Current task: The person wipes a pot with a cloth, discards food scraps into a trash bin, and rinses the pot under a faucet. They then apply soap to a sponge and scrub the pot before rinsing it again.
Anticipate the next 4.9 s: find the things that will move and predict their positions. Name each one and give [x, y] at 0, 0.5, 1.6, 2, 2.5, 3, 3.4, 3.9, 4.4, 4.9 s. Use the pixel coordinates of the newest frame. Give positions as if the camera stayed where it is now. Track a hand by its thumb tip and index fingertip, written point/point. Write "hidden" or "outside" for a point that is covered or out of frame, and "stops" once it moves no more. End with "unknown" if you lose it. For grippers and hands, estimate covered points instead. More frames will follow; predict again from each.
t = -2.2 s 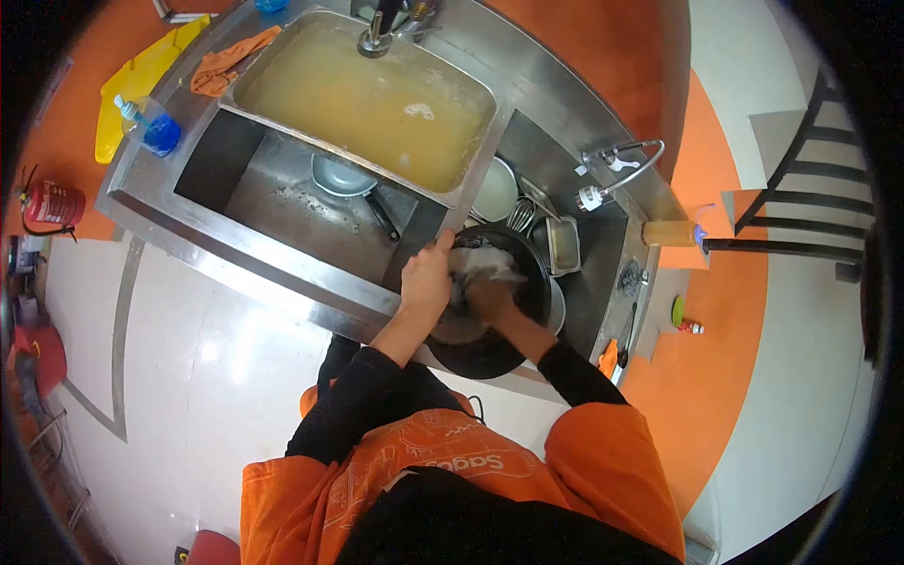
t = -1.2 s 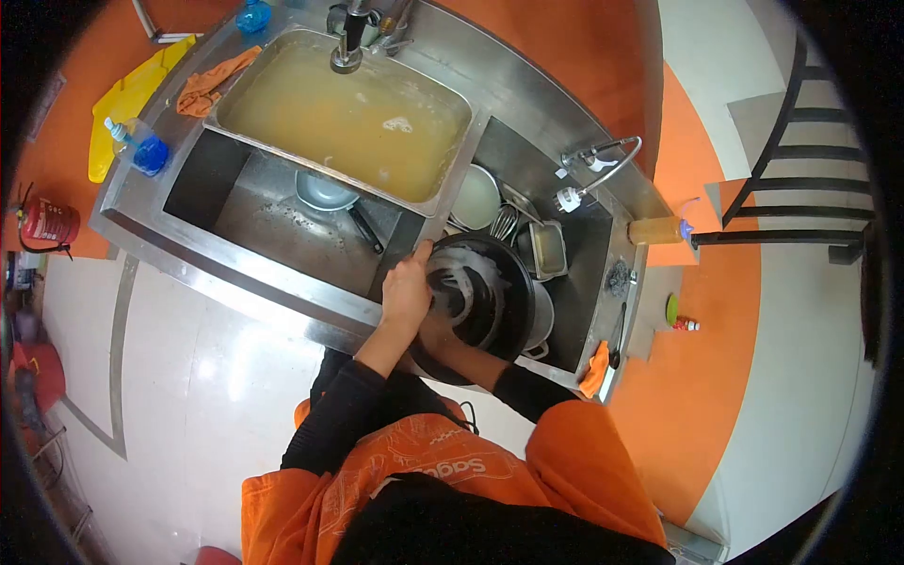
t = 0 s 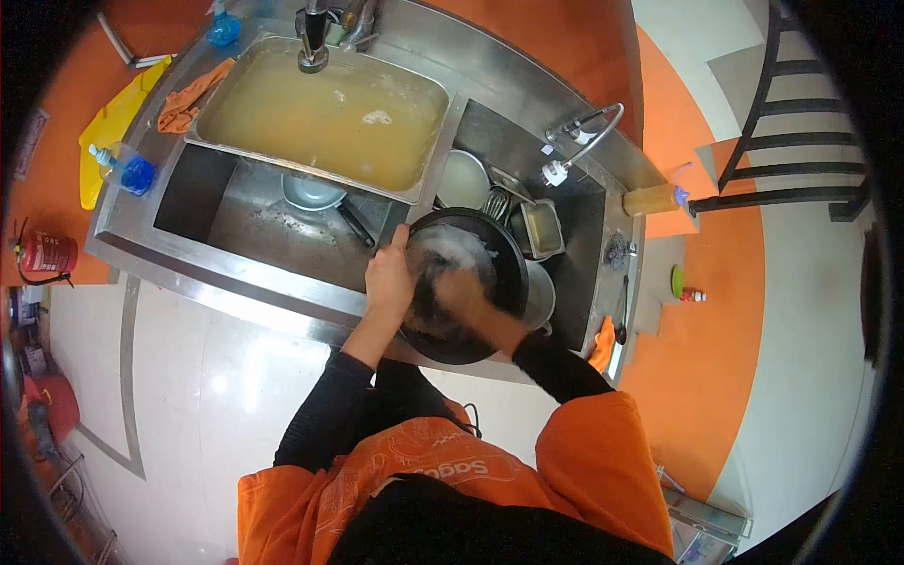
black pot with grey exterior: [460, 285] [463, 283] [503, 243] [496, 230] [501, 231] [489, 245] [491, 247] [492, 230] [505, 227] [514, 217]
yellow sponge cloth: hidden [425, 258] [616, 224] stops
left hand: [401, 259]/[404, 226] [402, 258]/[406, 226] [470, 242]/[458, 232] [469, 236]/[456, 234] [477, 236]/[462, 236] [460, 250]/[446, 258] [460, 251]/[449, 259] [456, 236]/[449, 244] [477, 232]/[469, 241] [478, 212]/[468, 215]
right hand: [443, 284]/[445, 284] [405, 265]/[410, 258] [623, 179]/[623, 181] [612, 146]/[599, 142] [518, 189]/[506, 186] [524, 180]/[507, 171] [525, 170]/[522, 161] [522, 189]/[514, 184] [550, 216]/[557, 210] [552, 232]/[553, 224]

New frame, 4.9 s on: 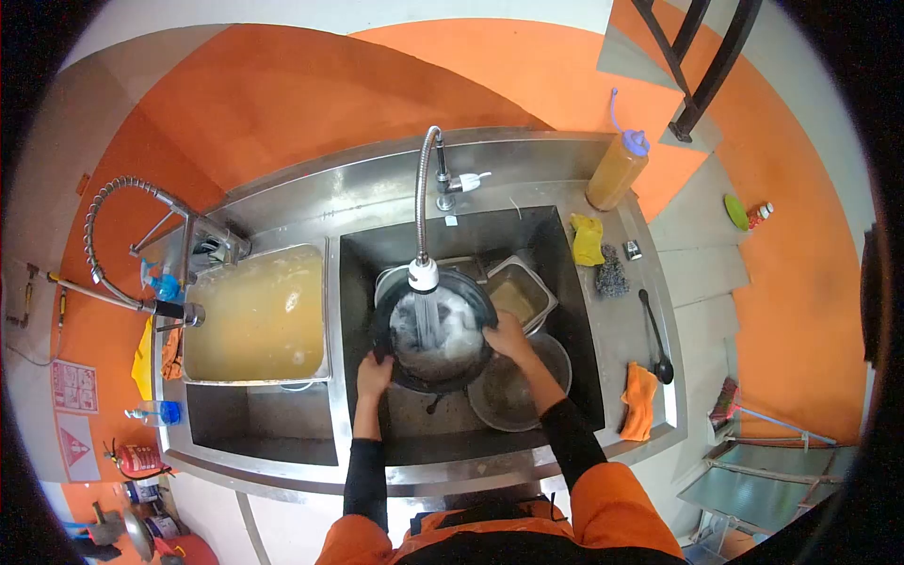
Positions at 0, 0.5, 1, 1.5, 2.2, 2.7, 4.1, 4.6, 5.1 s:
black pot with grey exterior: [435, 332] [442, 337] [467, 380] [469, 376] [435, 339] [446, 350] [445, 356] [448, 356] [449, 345]
left hand: [391, 351]/[390, 356] [403, 372]/[398, 365] [414, 378]/[413, 374] [418, 319]/[420, 307] [398, 362]/[395, 357] [407, 384]/[405, 371] [407, 384]/[397, 364] [410, 388]/[402, 369] [412, 377]/[409, 365]
right hand: [489, 320]/[490, 307] [474, 314]/[476, 304] [443, 328]/[446, 319] [461, 320]/[468, 310] [472, 300]/[476, 292] [420, 352]/[417, 342] [434, 355]/[434, 357] [420, 353]/[424, 347] [408, 339]/[408, 337]

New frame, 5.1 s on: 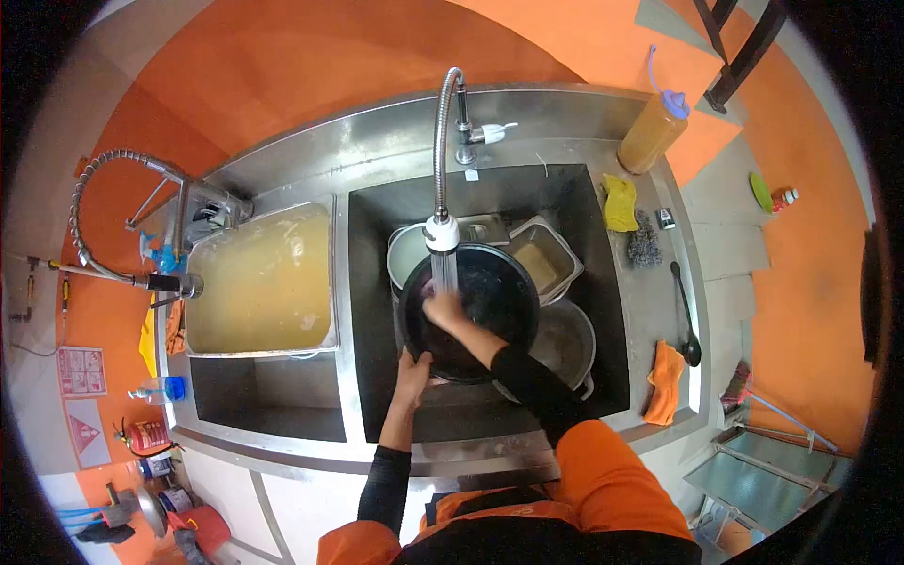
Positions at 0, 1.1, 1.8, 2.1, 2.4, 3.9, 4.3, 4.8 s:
black pot with grey exterior: [469, 312] [453, 303] [451, 293] [441, 312] [460, 342] [476, 349] [461, 346] [449, 357]
left hand: [428, 348]/[423, 334] [406, 330]/[390, 297] [407, 326]/[387, 283] [392, 334]/[382, 303] [403, 351]/[407, 353] [422, 407]/[425, 388] [405, 407]/[389, 377] [404, 421]/[368, 383]
right hand: [423, 305]/[422, 302] [443, 350]/[443, 340] [436, 340]/[440, 348] [471, 347]/[490, 331] [478, 367]/[500, 340] [577, 403]/[565, 385] [558, 397]/[546, 382] [550, 391]/[536, 383]

